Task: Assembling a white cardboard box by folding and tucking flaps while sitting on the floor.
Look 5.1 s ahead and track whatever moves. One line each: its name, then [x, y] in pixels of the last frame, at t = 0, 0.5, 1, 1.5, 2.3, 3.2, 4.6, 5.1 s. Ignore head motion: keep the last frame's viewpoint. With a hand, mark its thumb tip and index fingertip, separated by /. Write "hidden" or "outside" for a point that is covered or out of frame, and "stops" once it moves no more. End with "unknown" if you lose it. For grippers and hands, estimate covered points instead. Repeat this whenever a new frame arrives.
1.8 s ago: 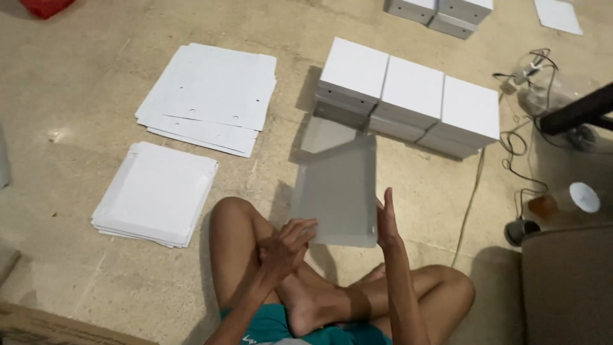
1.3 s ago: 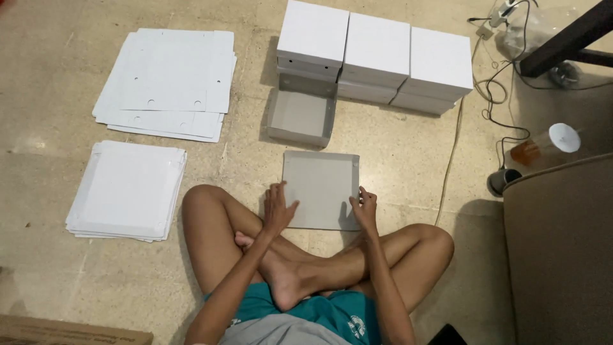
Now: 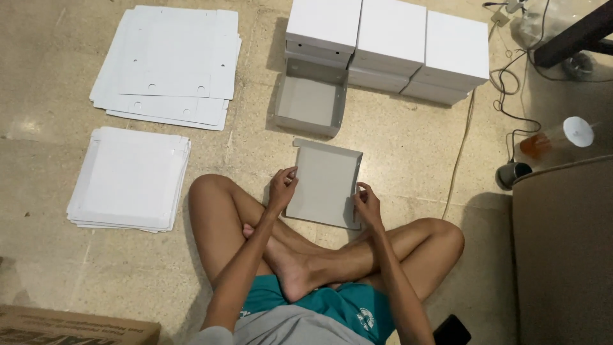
left hand: [297, 180]/[297, 169] [385, 313]/[387, 315] unknown
right hand: [355, 195]/[357, 185] [355, 195]/[359, 187] [355, 195]/[361, 188] [352, 203]/[359, 191] [365, 193]/[370, 197] [352, 197]/[354, 186] [348, 213]/[347, 213] [350, 214]/[349, 210]

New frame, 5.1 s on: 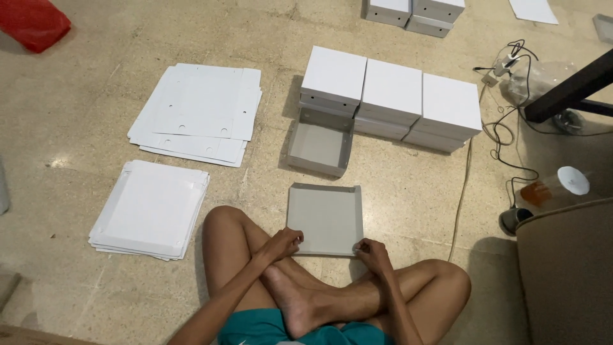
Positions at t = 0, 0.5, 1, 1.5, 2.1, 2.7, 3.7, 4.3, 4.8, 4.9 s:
grey and white cardboard box lid: [325, 220] [322, 219] [324, 221] [327, 229] [331, 236] [334, 236] [339, 216] stops
left hand: [296, 247]/[300, 242] [295, 243]/[290, 220] [293, 238]/[292, 215] [291, 234]/[298, 215] [293, 226]/[307, 213] [293, 222]/[302, 207] [301, 222]/[286, 205] [300, 233]/[300, 227] stops
right hand: [357, 254]/[356, 250] [351, 255]/[353, 254] [346, 256]/[356, 242] [342, 252]/[354, 256] [371, 226]/[372, 221] [374, 236]/[379, 236] [375, 241]/[378, 244] [367, 251]/[369, 242] [366, 252]/[363, 243] [366, 249]/[362, 243]

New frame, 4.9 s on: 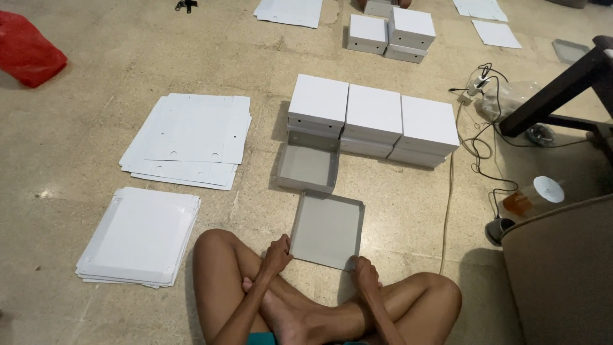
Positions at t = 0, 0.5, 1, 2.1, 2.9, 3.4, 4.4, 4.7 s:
grey and white cardboard box lid: [328, 230] [328, 230] [328, 229] [327, 232] [323, 250] [320, 247] [320, 259] [319, 255]
left hand: [289, 254]/[289, 248] [288, 254]/[290, 239] [291, 246]/[292, 242] [292, 249]/[295, 231] [293, 241]/[293, 235] [292, 238]/[292, 226] [292, 249]/[292, 242] [287, 261]/[290, 252]
right hand: [355, 266]/[352, 260] [357, 264]/[351, 263] [352, 259]/[355, 261] [349, 259]/[355, 243] [357, 253]/[354, 252] [349, 246]/[352, 235] [350, 260]/[350, 257] [351, 275]/[350, 258]

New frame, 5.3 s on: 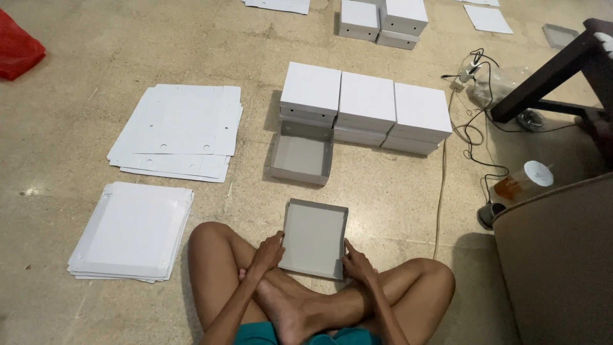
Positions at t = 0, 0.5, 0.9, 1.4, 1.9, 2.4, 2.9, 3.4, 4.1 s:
grey and white cardboard box lid: [314, 240] [313, 239] [313, 238] [327, 233] [330, 232] stops
left hand: [282, 248]/[282, 235] [284, 244]/[283, 230] [284, 242]/[281, 228] [296, 253]/[293, 236] [294, 255]/[295, 244] [297, 249]/[290, 240] [297, 247]/[289, 239] [298, 248]/[291, 240] [300, 252]/[299, 243]
right hand: [343, 258]/[345, 239] [342, 255]/[344, 237] [342, 252]/[347, 235] [298, 265]/[299, 257] [298, 263]/[300, 258] [302, 254]/[303, 249] [304, 252]/[305, 248] [304, 254]/[304, 250] [303, 260]/[302, 257]

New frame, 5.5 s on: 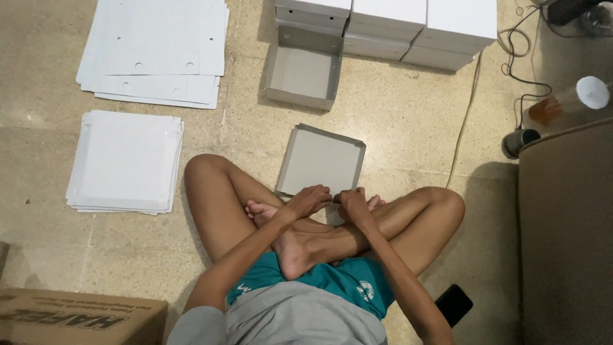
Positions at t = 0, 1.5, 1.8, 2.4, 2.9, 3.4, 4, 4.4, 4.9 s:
grey and white cardboard box lid: [321, 164] [318, 166] [322, 162] [314, 157] [310, 153] [300, 148] [292, 152] stops
left hand: [328, 203]/[326, 202] [327, 203]/[329, 201] [310, 212]/[316, 197] [316, 211]/[318, 202] [319, 199]/[320, 195] [316, 192]/[317, 188] stops
right hand: [344, 202]/[342, 209] [339, 200]/[338, 204] [357, 180]/[353, 184] [326, 200]/[326, 198] [322, 200]/[323, 190] [326, 191]/[331, 173] [321, 191]/[327, 183] [322, 193]/[325, 187] [321, 192]/[324, 187]

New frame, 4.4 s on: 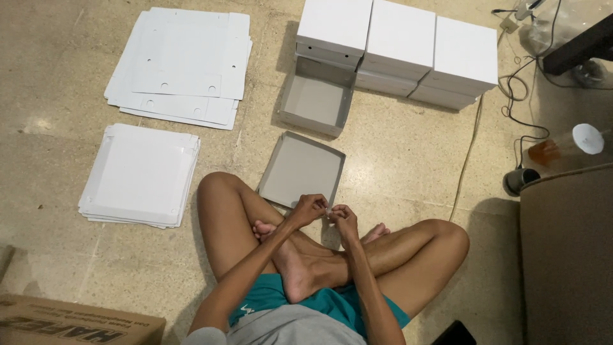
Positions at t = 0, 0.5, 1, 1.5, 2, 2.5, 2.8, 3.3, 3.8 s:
left hand: [324, 212]/[326, 208] [325, 211]/[327, 209] [325, 212]/[326, 208] [324, 211]/[328, 207] [328, 210]/[328, 200] [325, 211]/[327, 196] [327, 210]/[331, 198] [326, 210]/[330, 195] [323, 208]/[332, 188]
right hand: [329, 215]/[332, 210] [329, 214]/[332, 210] [327, 214]/[329, 210] [330, 214]/[328, 210] [331, 197]/[333, 193] [334, 180]/[339, 168] [332, 191]/[335, 187] [334, 178]/[341, 166] [332, 193]/[331, 189]

